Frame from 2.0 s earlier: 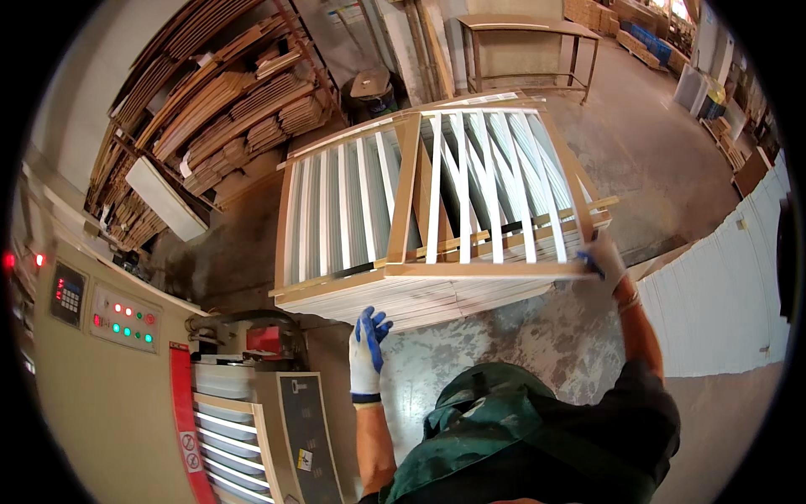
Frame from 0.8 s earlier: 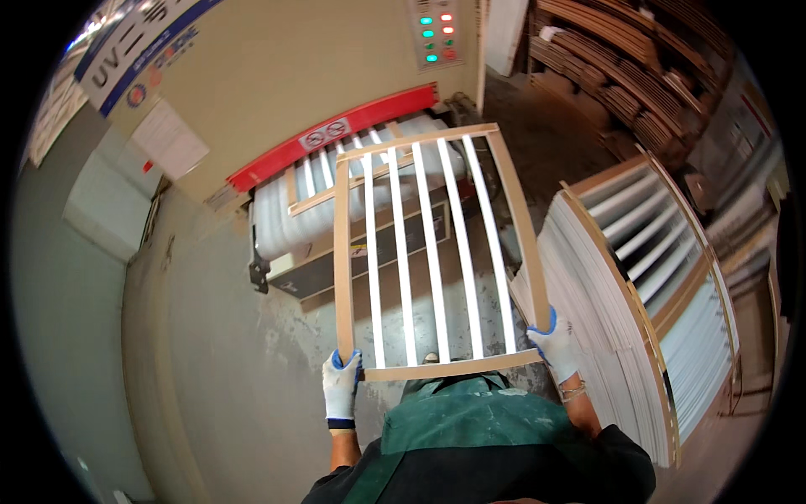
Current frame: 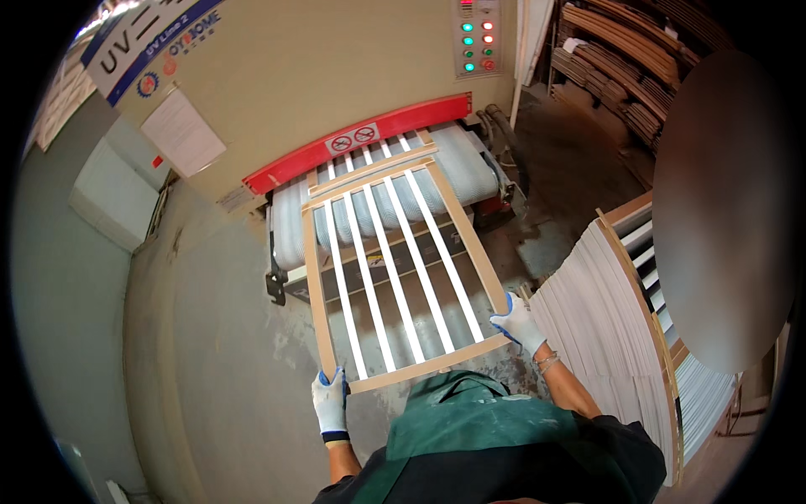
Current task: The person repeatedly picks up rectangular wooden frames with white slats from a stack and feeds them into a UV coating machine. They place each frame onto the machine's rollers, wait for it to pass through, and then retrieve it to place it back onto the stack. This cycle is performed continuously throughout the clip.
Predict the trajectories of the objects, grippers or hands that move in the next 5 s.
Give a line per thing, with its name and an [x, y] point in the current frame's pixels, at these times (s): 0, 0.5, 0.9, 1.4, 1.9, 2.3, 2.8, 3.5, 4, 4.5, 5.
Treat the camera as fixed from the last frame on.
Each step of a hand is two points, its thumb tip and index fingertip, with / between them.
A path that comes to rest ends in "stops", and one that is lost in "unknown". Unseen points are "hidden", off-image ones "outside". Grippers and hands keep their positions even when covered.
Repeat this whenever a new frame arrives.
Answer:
wooden frame with white slats: [399, 267] [387, 245] [429, 227] [505, 214] [505, 214] [505, 214] hidden hidden hidden hidden hidden
long thin wooden strip: [650, 321] [650, 321] [650, 321] [651, 356] [642, 368] [692, 327] [695, 293] [729, 350] [735, 430] [708, 388] hidden
long thin wooden strip: [722, 282] [722, 282] [722, 282] [722, 282] [722, 282] [722, 282] [722, 282] [744, 358] hidden [720, 388] hidden
left hand: [339, 370]/[340, 381] [331, 342]/[332, 356] [322, 318]/[321, 325] [343, 279]/[334, 276] [486, 288]/[474, 273] [521, 313]/[511, 298] [519, 324]/[508, 324] [624, 358]/[616, 345] [692, 430]/[698, 414] [672, 451]/[682, 434] [676, 457]/[686, 438]
right hand: [490, 319]/[498, 298] [478, 292]/[488, 277] [501, 311]/[513, 301] [667, 410]/[676, 406] [669, 451]/[674, 442] [719, 396]/[724, 390] [724, 354]/[732, 342] [739, 380]/[747, 376] unknown

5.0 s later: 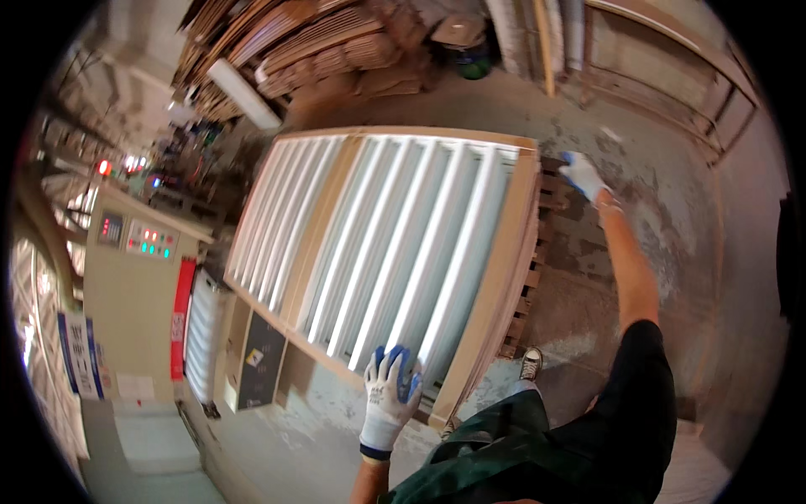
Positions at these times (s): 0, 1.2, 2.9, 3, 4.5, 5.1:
wooden frame with white slats: [283, 220] [281, 230] [215, 373] [215, 373] [206, 363] [210, 372]
wooden frame with white slats: hidden hidden [170, 384] [170, 385] [152, 381] [152, 375]
left hand: [416, 385]/[403, 357] [240, 372]/[237, 363] [238, 432]/[240, 435] [237, 431]/[239, 434] [211, 416]/[218, 421] [224, 428]/[229, 431]
right hand: [553, 169]/[557, 156] [302, 322]/[307, 307] [253, 363]/[260, 350] [252, 362]/[259, 349] [227, 343]/[231, 342] [240, 359]/[242, 356]

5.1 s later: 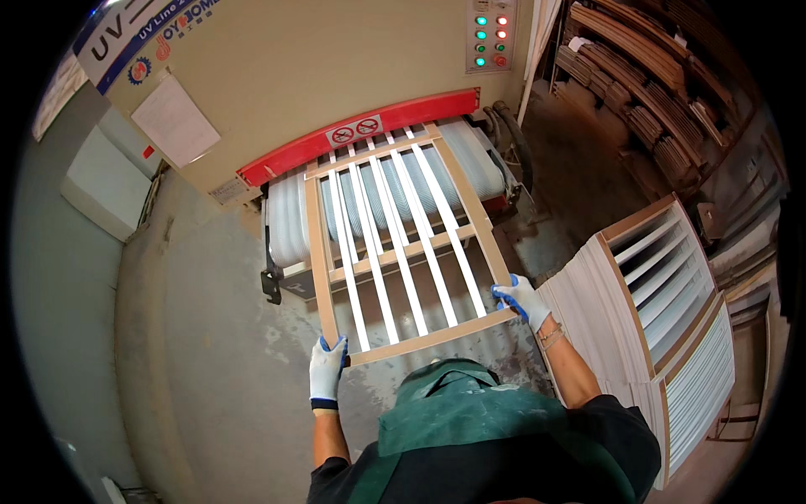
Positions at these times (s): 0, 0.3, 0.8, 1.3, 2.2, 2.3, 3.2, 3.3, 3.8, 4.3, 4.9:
wooden frame with white slats: [403, 246] [402, 271] [405, 292] [407, 294] [403, 267] [401, 264] [387, 242] [385, 236] [382, 210] [374, 171] [374, 171]
wooden frame with white slats: [664, 280] [664, 280] [664, 280] [664, 280] [664, 280] [664, 280] [664, 280] [664, 280] [666, 278] [651, 284] [627, 308]
wooden frame with white slats: hidden hidden hidden hidden hidden hidden hidden hidden hidden [666, 292] [648, 314]
left hand: [344, 340]/[340, 344] [344, 371]/[333, 373] [352, 393]/[344, 397] [353, 393]/[348, 398] [352, 366]/[341, 374] [352, 361]/[339, 368] [331, 311]/[325, 315] [330, 304]/[326, 308] [326, 276]/[324, 269] [481, 262]/[473, 235] [546, 263]/[536, 259]
right hand: [493, 288]/[493, 285] [497, 321]/[496, 318] [500, 341]/[500, 335] [501, 343]/[503, 336] [493, 311]/[494, 307] [493, 306]/[494, 302] [549, 297]/[569, 284] [587, 313]/[611, 301] [631, 348]/[641, 345] [607, 352]/[614, 346] [583, 399]/[591, 399]

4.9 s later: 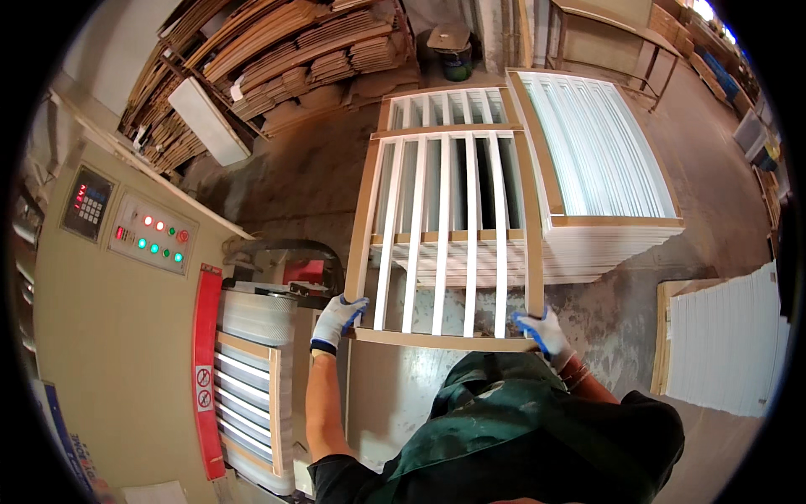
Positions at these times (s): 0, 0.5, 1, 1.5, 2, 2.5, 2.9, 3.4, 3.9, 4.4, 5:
wooden frame with white slats: [447, 231] [400, 275] [315, 391] [312, 426] [295, 425] [279, 424] [280, 421] [296, 432] [317, 442] [324, 445] [324, 452]
wooden frame with white slats: [447, 236] [325, 325] [246, 449] [250, 489] outside outside [224, 502] [211, 485] stops
left hand: [365, 302]/[359, 308] [364, 377]/[361, 381] [381, 477]/[387, 479] [381, 495]/[389, 497] [369, 497]/[376, 496] [343, 495]/[367, 490] [342, 493]/[352, 489] [369, 500]/outside outside outside outside
right hand: [520, 316]/[528, 300] [520, 314]/[522, 306] [425, 338]/[415, 317] [398, 367]/[393, 351] [370, 363]/[367, 358] [345, 362]/[350, 359] [336, 353]/[336, 353] [369, 369]/[371, 367] [402, 383]/[402, 379] [412, 385]/[409, 379] [412, 388]/[409, 383]

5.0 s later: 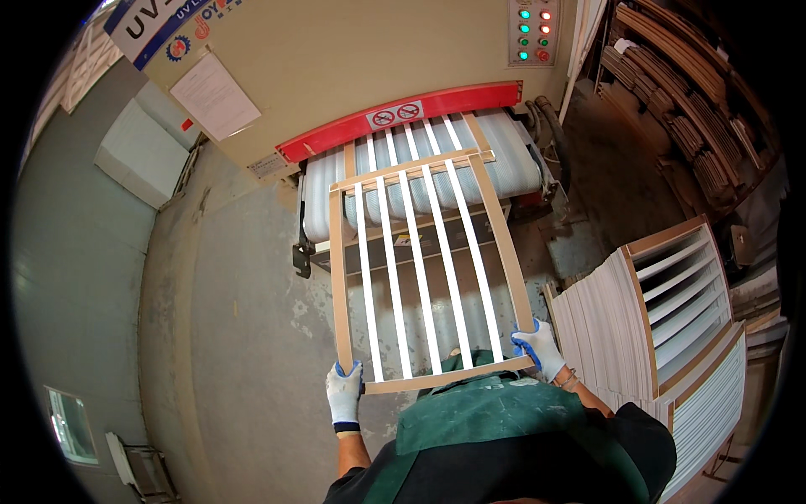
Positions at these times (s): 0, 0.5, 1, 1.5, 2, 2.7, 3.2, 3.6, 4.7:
wooden frame with white slats: [424, 268] [424, 268] [421, 244] [419, 223] [409, 213] [415, 174] [400, 150] stops
wooden frame with white slats: [683, 300] [683, 300] [683, 300] [683, 300] [683, 300] [696, 304] [682, 317] [662, 327] [488, 257]
wooden frame with white slats: hidden hidden hidden hidden hidden hidden [708, 328] [700, 336] [527, 268]
left hand: [359, 364]/[353, 371] [361, 361]/[353, 368] [360, 334]/[347, 337] [360, 316]/[353, 311] [347, 278]/[343, 288] [405, 232]/[387, 211] [583, 267]/[579, 240] [562, 276]/[557, 270] [389, 343]/[385, 347]
right hand: [514, 335]/[516, 330] [514, 329]/[517, 326] [512, 297]/[513, 297] [507, 269]/[507, 268] [557, 323]/[572, 312] [631, 354]/[642, 355] [593, 365]/[604, 364] [592, 410]/[608, 415] [548, 317]/[555, 306]

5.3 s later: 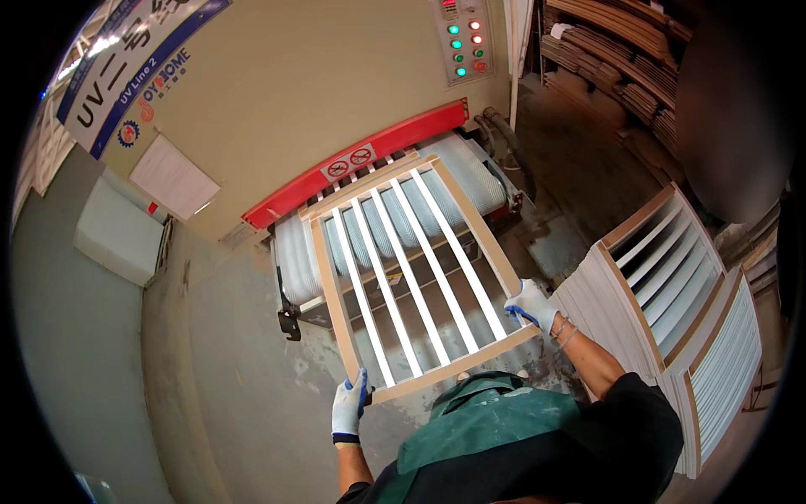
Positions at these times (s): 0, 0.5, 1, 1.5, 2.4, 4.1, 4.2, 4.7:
wooden frame with white slats: [413, 271] [400, 247] [400, 241] [401, 259] [415, 304] [396, 289] [395, 287] [382, 268]
wooden frame with white slats: [413, 276] [399, 255] [395, 240] [357, 177] stops
left hand: [364, 372]/[368, 387] [352, 357]/[359, 373] [340, 351]/[352, 362] [349, 367]/[351, 378] [365, 410]/[358, 418] [360, 388]/[348, 392] [360, 386]/[347, 390] [352, 362]/[341, 363]
right hand: [505, 303]/[510, 296] [496, 291]/[504, 296] [496, 274]/[497, 280] [495, 308]/[496, 305] [511, 353]/[514, 350] [502, 326]/[502, 323] [502, 323]/[502, 321] [488, 296]/[487, 295]

